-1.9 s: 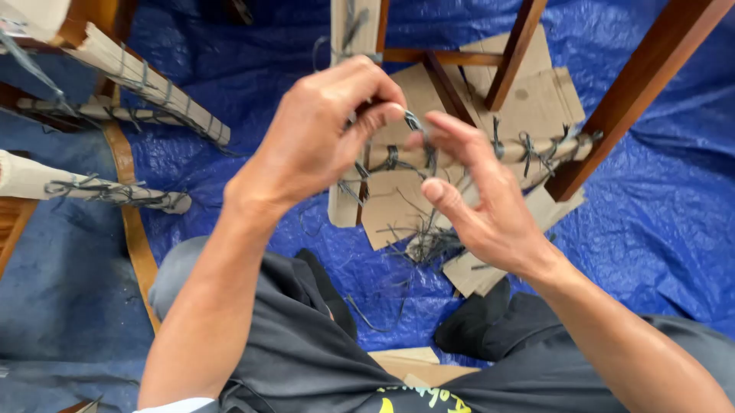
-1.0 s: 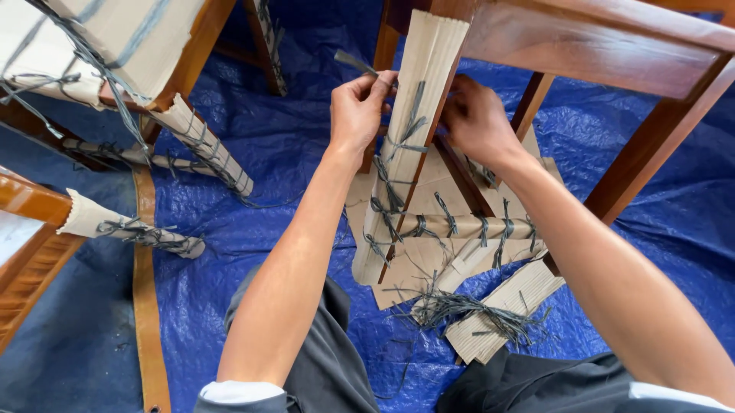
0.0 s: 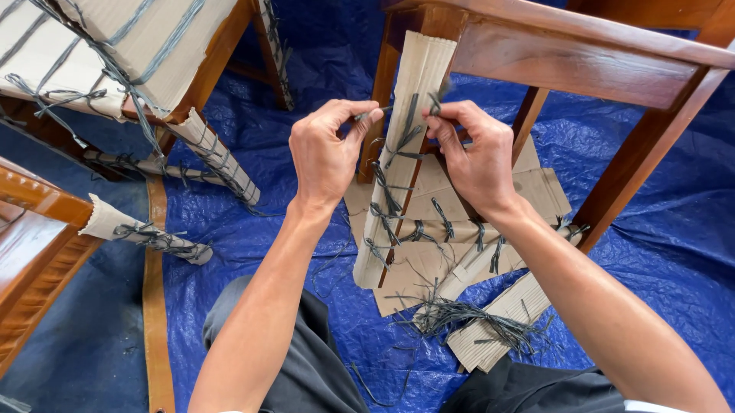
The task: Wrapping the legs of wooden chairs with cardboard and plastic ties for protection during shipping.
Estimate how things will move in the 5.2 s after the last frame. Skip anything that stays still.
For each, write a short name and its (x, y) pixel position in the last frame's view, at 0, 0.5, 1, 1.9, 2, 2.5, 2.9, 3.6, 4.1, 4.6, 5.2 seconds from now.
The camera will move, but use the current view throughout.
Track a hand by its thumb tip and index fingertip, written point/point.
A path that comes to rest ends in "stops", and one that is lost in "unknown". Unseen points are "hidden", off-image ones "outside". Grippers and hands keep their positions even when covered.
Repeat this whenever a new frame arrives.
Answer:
gray plastic tie: (386, 110) (389, 107) (409, 103) (401, 110) (400, 118) (399, 115) (397, 112) (406, 103) (405, 102) (389, 90) (401, 101)
left hand: (378, 112)/(372, 103) (379, 112)/(378, 102) (411, 113)/(404, 106) (394, 124)/(390, 107) (393, 127)/(392, 115) (392, 116)/(397, 102) (392, 89)/(382, 109) (383, 87)/(388, 91) (385, 89)/(383, 87) (399, 95)/(392, 94) (393, 96)/(386, 94)
right hand: (430, 118)/(428, 111) (434, 112)/(433, 106) (412, 117)/(400, 105) (408, 103)/(408, 105) (409, 101)/(407, 104) (406, 111)/(404, 111) (398, 121)/(400, 110) (422, 118)/(436, 123) (422, 95)/(435, 97) (402, 107)/(406, 95) (408, 103)/(414, 101)

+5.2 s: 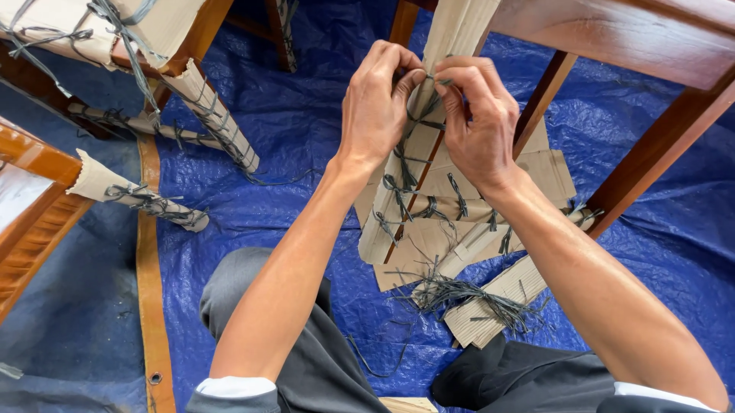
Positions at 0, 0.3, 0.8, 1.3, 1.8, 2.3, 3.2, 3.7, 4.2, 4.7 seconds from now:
gray plastic tie: (430, 77) (427, 78) (422, 86) (426, 58) (420, 68) stops
left hand: (419, 70)/(412, 67) (415, 82)/(405, 83) (426, 72)/(409, 75) (412, 71)/(414, 57) (421, 72)/(412, 63) (418, 71)/(414, 62) (416, 70)/(416, 67) (417, 67)/(414, 62) (417, 86)/(410, 84) (420, 80)/(411, 74)
right hand: (438, 79)/(445, 77) (437, 68)/(440, 68) (426, 85)/(425, 71) (422, 62)/(435, 62) (431, 56)/(443, 54) (435, 83)/(431, 72) (425, 76)/(430, 68) (432, 80)/(431, 72) (429, 70)/(430, 67) (431, 70)/(426, 67)

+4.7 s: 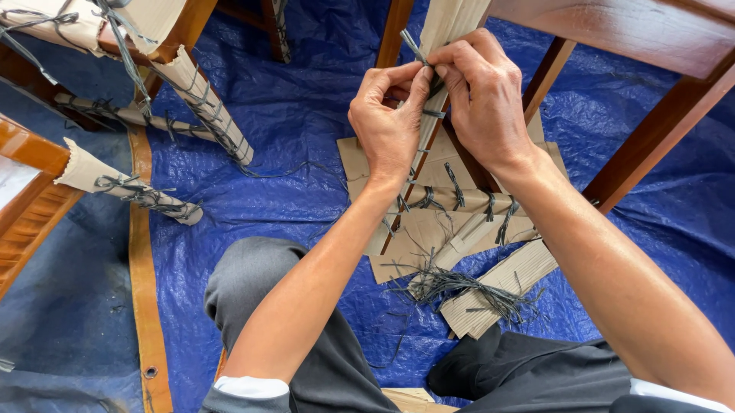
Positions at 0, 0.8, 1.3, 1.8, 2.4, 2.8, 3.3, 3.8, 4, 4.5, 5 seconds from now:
gray plastic tie: (427, 63) (434, 69) (436, 62) (463, 60) stops
bundle of gray plastic ties: (472, 288) (472, 288) (472, 288) (472, 288) (486, 277) (582, 273) (595, 271) (596, 267) (600, 265) (598, 262) (592, 262)
left hand: (429, 72)/(419, 65) (433, 75)/(422, 71) (428, 73)/(420, 74) (417, 63)/(399, 78) (455, 91)/(435, 99) (499, 188)/(499, 182) (514, 262)/(499, 232) (489, 302)/(461, 265) (494, 319)/(470, 279) (521, 289)/(508, 270) (508, 274)/(504, 261)
right hand: (441, 61)/(436, 58) (433, 49)/(443, 42) (449, 34)/(455, 34) (468, 290)/(473, 283) (476, 282)/(478, 278) (548, 294)/(549, 300) (571, 291)/(573, 310) (594, 290)/(575, 295) (593, 288)/(567, 286) stops

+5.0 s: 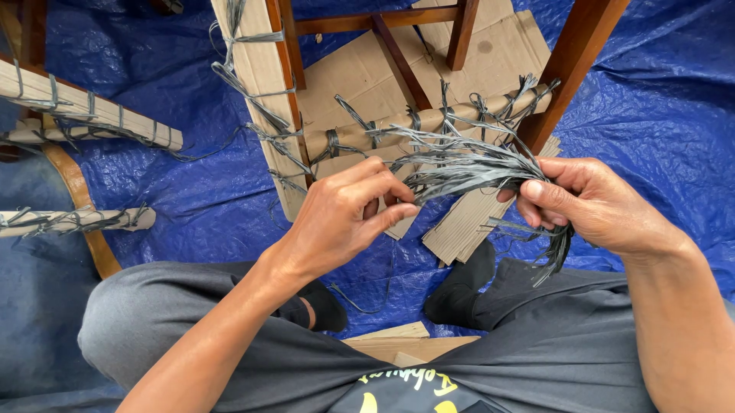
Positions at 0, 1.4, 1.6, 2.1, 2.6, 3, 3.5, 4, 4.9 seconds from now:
bundle of gray plastic ties: (505, 170) (434, 220) (411, 246) stops
gray plastic tie: hidden (244, 98) (271, 132) (321, 40) outside outside outside outside outside
left hand: (413, 215)/(408, 201) (210, 92)/(227, 126) (258, 125)/(262, 154) (286, 64)/(269, 81) outside outside outside outside outside
right hand: (525, 190)/(501, 197) (445, 227)/(449, 235) (407, 228)/(407, 214) (451, 70)/(433, 105) outside outside outside outside outside

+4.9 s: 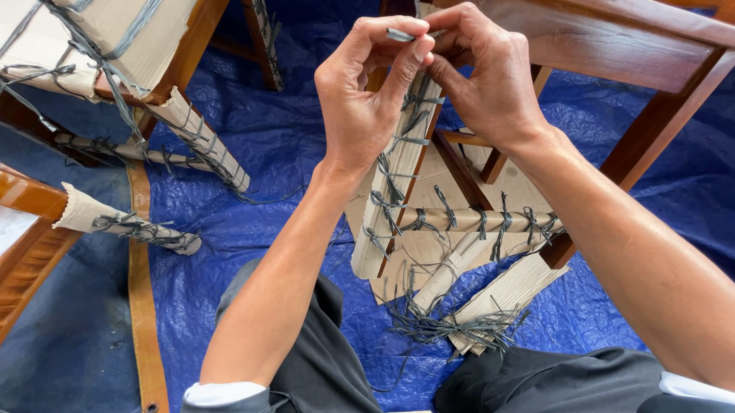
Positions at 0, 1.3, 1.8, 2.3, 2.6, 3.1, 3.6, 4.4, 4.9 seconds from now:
gray plastic tie: (418, 38) (406, 40) (406, 37) (406, 34) (401, 21) (420, 14) (435, 44) (411, 56) (414, 37)
left hand: (427, 50)/(421, 31) (420, 45)/(418, 17) (446, 80)/(440, 60) (398, 24)/(402, 17) (387, 14)/outside (378, 16)/(365, 21) (432, 33)/(416, 34) (408, 22)/(403, 55) (372, 27)/(379, 28)

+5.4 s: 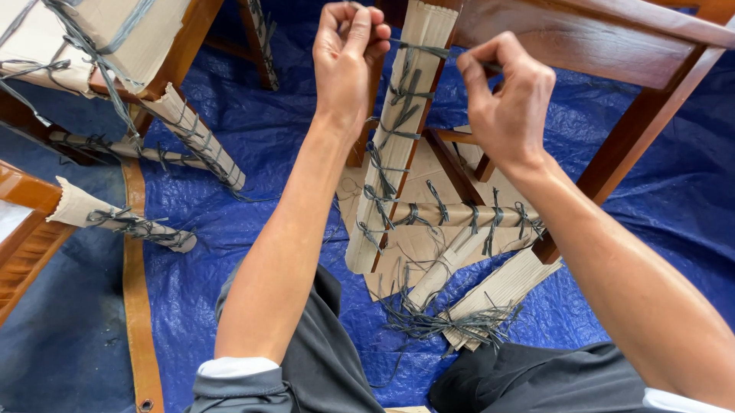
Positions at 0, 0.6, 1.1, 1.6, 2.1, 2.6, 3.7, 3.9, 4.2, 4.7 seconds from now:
gray plastic tie: (420, 47) (411, 29) (409, 42) (418, 34) (425, 44) (422, 49) (419, 45) (416, 42) (417, 43) (412, 48)
left hand: (360, 15)/(360, 20) (411, 37)/(399, 37) (387, 29)/(380, 30) (417, 36)/(410, 23) (419, 53)/(420, 35) (413, 46)/(410, 36) (422, 61)/(412, 59) (419, 58)/(411, 55) (417, 55)/(410, 46) (418, 58)/(406, 53)
right hand: (462, 58)/(467, 69) (416, 53)/(423, 44) (419, 37)/(425, 40) (415, 41)/(416, 41) (429, 27)/(435, 29) (427, 54)/(430, 44) (423, 37)/(435, 40) (420, 33)/(426, 34) (424, 43)/(422, 35) (423, 46)/(415, 34)

